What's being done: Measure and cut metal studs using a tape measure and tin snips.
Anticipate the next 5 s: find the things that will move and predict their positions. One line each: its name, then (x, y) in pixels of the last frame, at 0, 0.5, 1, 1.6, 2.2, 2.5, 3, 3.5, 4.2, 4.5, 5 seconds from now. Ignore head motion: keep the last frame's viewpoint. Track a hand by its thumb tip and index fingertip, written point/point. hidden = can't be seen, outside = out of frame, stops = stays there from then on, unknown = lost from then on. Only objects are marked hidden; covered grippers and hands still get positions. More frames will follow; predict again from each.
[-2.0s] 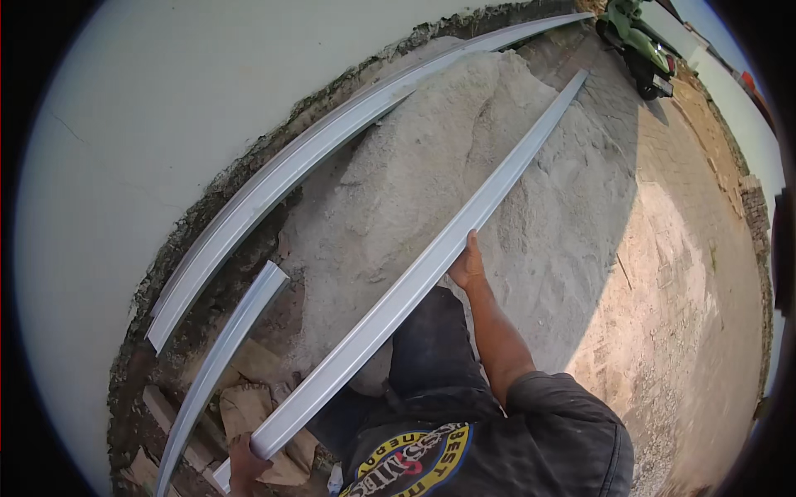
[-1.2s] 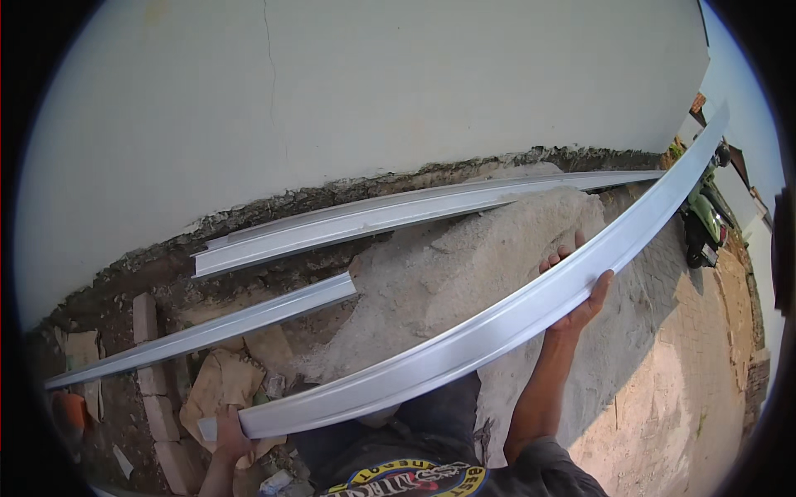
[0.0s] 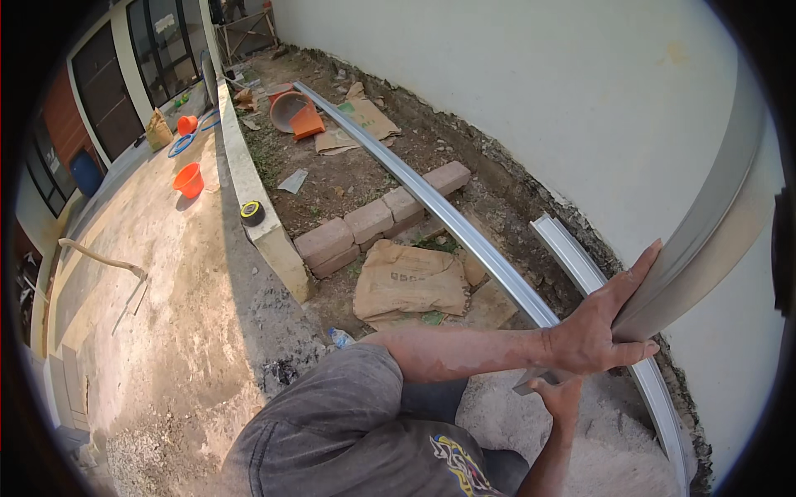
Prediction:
silver metal stud: (709, 224) (546, 148) (453, 208) (422, 239) (492, 318) (490, 317) (471, 293) (457, 265) (461, 264) (472, 278) (466, 276)
tin snips with yellow-black handles: hidden hidden hidden hidden hidden outside outside outside (527, 479) (547, 448) (540, 439)
left hand: (646, 352)/(649, 239) (561, 70)/(551, 68) (479, 222)/(487, 231) (435, 256)/(441, 264) (483, 326)/(492, 320) (492, 306)/(496, 302) (493, 317)/(498, 317) (491, 319)/(499, 314) (476, 269)/(481, 276) (484, 265)/(485, 272) (479, 266)/(475, 269)
right hand: (535, 385)/(565, 347) (517, 421)/(555, 401) (547, 461)/(586, 444) (514, 452)/(549, 433) (525, 431)/(556, 423) outside outside outside (491, 489)/(507, 482) (514, 467)/(540, 459) (515, 457)/(546, 445)

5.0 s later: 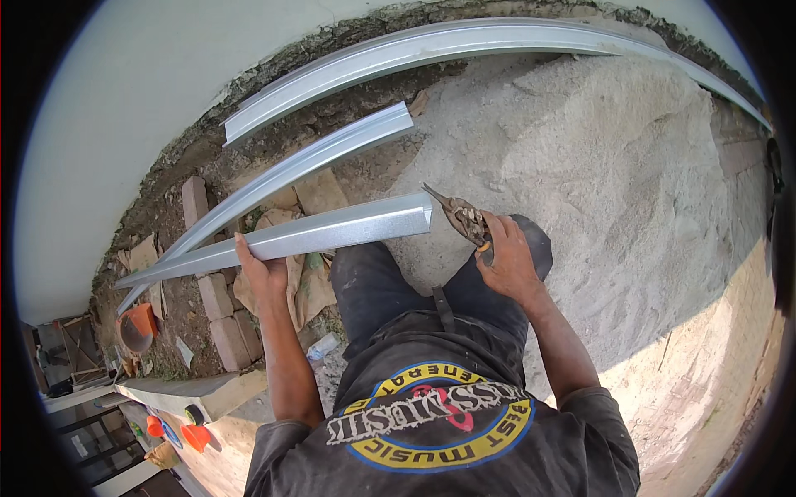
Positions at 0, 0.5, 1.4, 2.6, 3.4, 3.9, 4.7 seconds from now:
silver metal stud: (249, 247) (251, 250) (261, 259) (281, 244) (274, 237) (252, 245) (217, 211)
silver metal stud: (236, 205) (236, 205) (236, 205) (236, 205) (236, 205) (236, 205) (205, 237)
tin snips with yellow-black handles: (468, 224) (469, 221) (491, 217) (481, 252) hidden hidden hidden
left hand: (237, 235)/(249, 230) (240, 238)/(251, 233) (257, 242)/(263, 240) (280, 242)/(279, 226) (285, 232)/(290, 218) (283, 233)/(289, 225) (286, 184)/(291, 176)
right hand: (484, 254)/(488, 212) (491, 249)/(485, 212) (508, 250)/(504, 214) (506, 282)/(504, 255) (554, 293)/(577, 287) (415, 240)/(389, 177) (394, 155)/(350, 115)

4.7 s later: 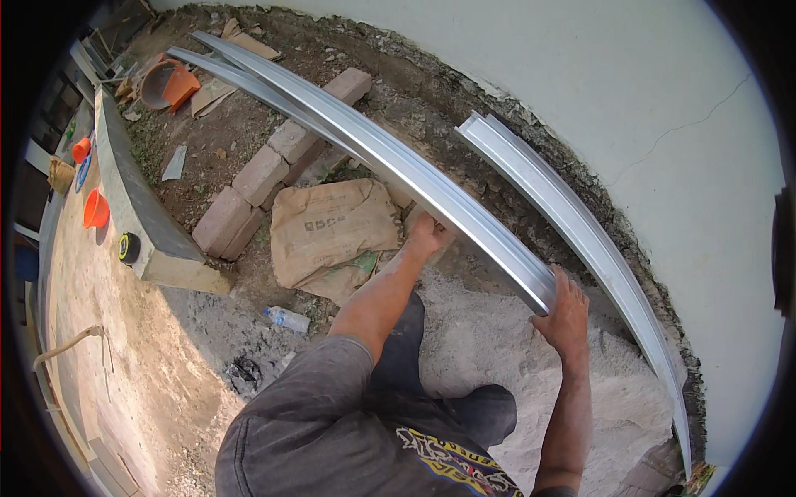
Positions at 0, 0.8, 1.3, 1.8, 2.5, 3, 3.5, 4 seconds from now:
silver metal stud: (392, 155) (348, 131) (350, 133) (346, 131) (383, 158) stops
silver metal stud: (333, 134) (293, 173) (291, 170) (329, 208) (329, 208) (329, 208) (334, 208) (325, 194)
black and yellow tape measure: (128, 247) (128, 247) (128, 247) (128, 247) (135, 231) (135, 224) (135, 219) (139, 225)
left hand: (434, 200)/(443, 198) (388, 270)/(393, 270) (380, 267)/(386, 270) (350, 267)/(344, 259) (152, 225)/(127, 217) (154, 212)/(133, 205) (147, 210)/(131, 203) (151, 216)/(132, 209)
right hand: (539, 317)/(557, 267) (514, 305)/(530, 272) (509, 307)/(527, 275) (522, 306)/(547, 281) (503, 400)/(514, 397) (476, 390)/(515, 382) (487, 358)/(493, 356) (491, 360)/(501, 358)

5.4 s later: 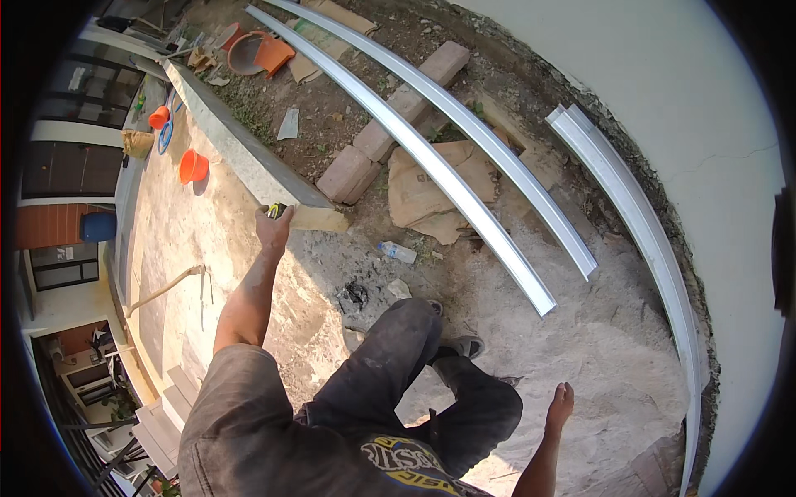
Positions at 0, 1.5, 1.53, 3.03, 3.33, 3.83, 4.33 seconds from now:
black and yellow tape measure: (275, 212) (458, 377) (475, 374) hidden (493, 208) (323, 124) (446, 128)
left hand: (291, 209)/(267, 208) (323, 358)/(332, 338) (321, 362)/(324, 343) (298, 333)/(308, 334) (260, 276)/(267, 275) (306, 114)/(332, 121) (262, 99)/(260, 100)
right hand: (549, 387)/(561, 386) (427, 386)/(434, 339) (448, 382)/(456, 341) (534, 305)/(540, 311) (468, 210)/(483, 203) (299, 152)/(316, 86) (472, 196)/(478, 149)

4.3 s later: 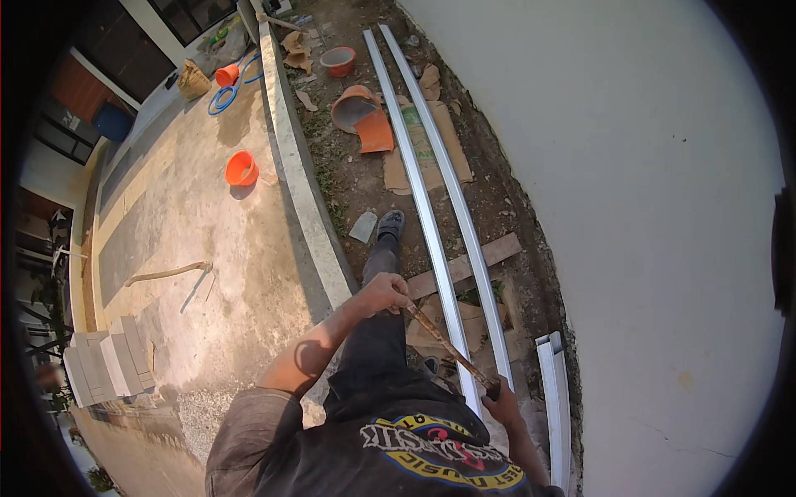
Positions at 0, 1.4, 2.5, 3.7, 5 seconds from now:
black and yellow tape measure: (493, 390) (482, 415) (482, 386) (447, 256) (430, 234)
left hand: (408, 301)/(403, 294) (445, 301)/(450, 306) (434, 246)/(426, 236) (390, 273)/(374, 252) (380, 273)/(365, 257)
right hand: (481, 400)/(495, 376) (472, 422)/(477, 413) (471, 384)/(474, 381) (439, 245)/(440, 249) (419, 228)/(432, 232)

